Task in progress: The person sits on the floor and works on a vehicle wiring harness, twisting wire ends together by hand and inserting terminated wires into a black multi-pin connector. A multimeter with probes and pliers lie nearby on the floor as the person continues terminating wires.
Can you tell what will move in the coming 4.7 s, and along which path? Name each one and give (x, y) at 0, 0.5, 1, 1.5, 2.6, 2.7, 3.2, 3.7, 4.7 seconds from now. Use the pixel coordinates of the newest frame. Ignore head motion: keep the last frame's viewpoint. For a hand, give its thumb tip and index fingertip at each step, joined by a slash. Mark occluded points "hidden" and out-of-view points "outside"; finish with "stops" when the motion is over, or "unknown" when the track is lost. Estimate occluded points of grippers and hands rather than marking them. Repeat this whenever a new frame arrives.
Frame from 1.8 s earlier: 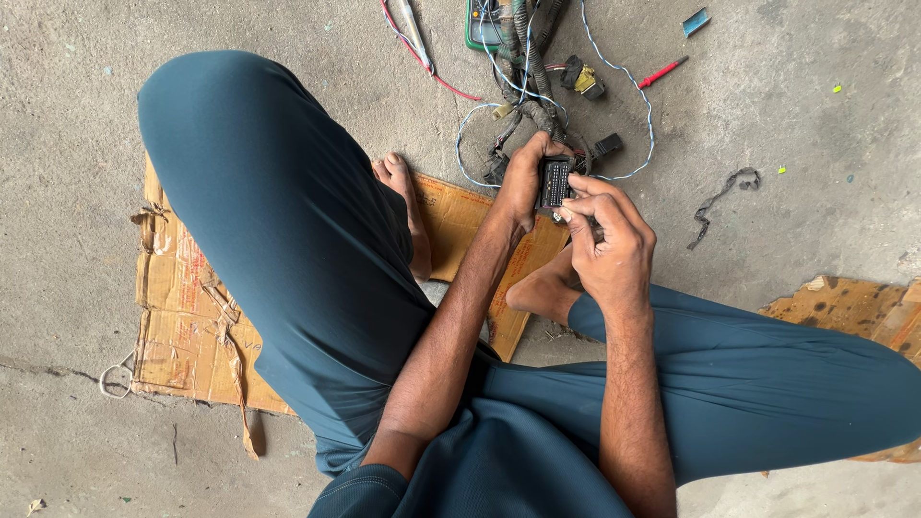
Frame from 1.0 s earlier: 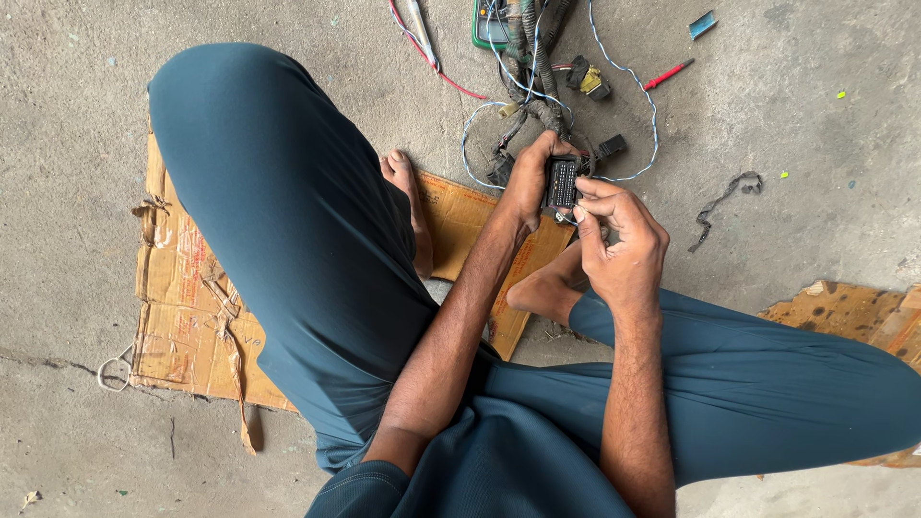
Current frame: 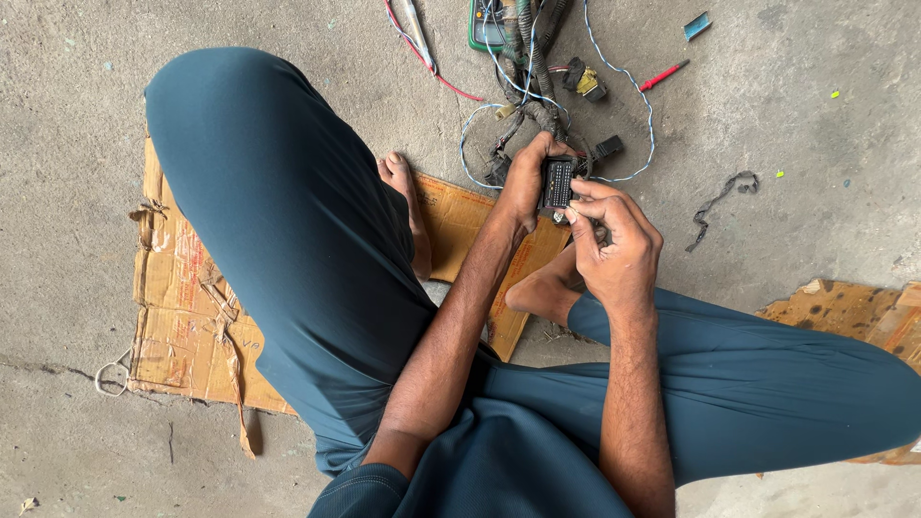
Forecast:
left hand: (550, 140)/(577, 157) (552, 139)/(574, 158) (552, 140)/(575, 158) (551, 143)/(575, 158) (543, 156)/(567, 163) stops

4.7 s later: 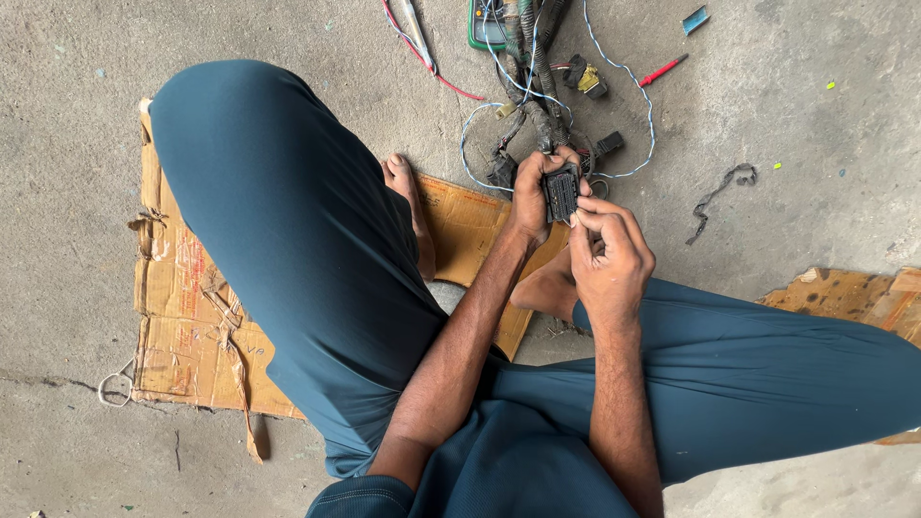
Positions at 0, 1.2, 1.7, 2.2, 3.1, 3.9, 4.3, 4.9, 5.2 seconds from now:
black multi-pin connector: (561, 196) (562, 195) (561, 195) (561, 196) (553, 177) stops
thin blue-white test wire: (462, 144) (462, 146) (462, 146) (461, 147) (496, 169) (502, 169) (500, 167) stops
left hand: (554, 157)/(575, 170) (555, 156)/(576, 167) (554, 156)/(576, 169) (555, 157)/(576, 169) (549, 123)/(576, 135) (550, 127)/(575, 138) (547, 127)/(573, 140) (551, 127)/(577, 140) (556, 130)/(576, 141)
right hand: (574, 218)/(581, 217) (580, 216)/(588, 216) (576, 215)/(582, 216) (574, 215)/(582, 216) (579, 203)/(590, 200) stops

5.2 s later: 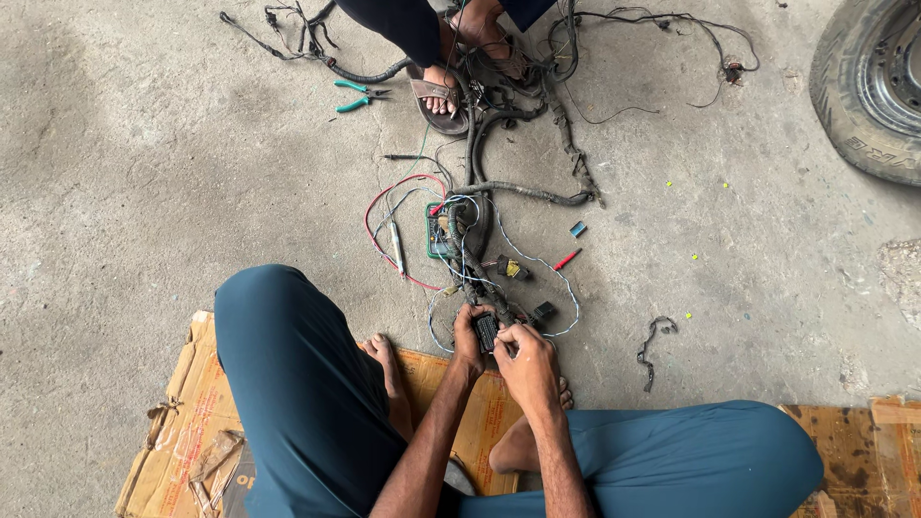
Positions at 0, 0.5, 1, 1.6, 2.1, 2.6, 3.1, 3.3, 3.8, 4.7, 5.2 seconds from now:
thin blue-white test wire: (430, 319) (430, 320) (430, 320) (429, 320) (429, 319) (426, 320) (427, 320) (427, 322) (425, 320) (412, 318) (411, 317)

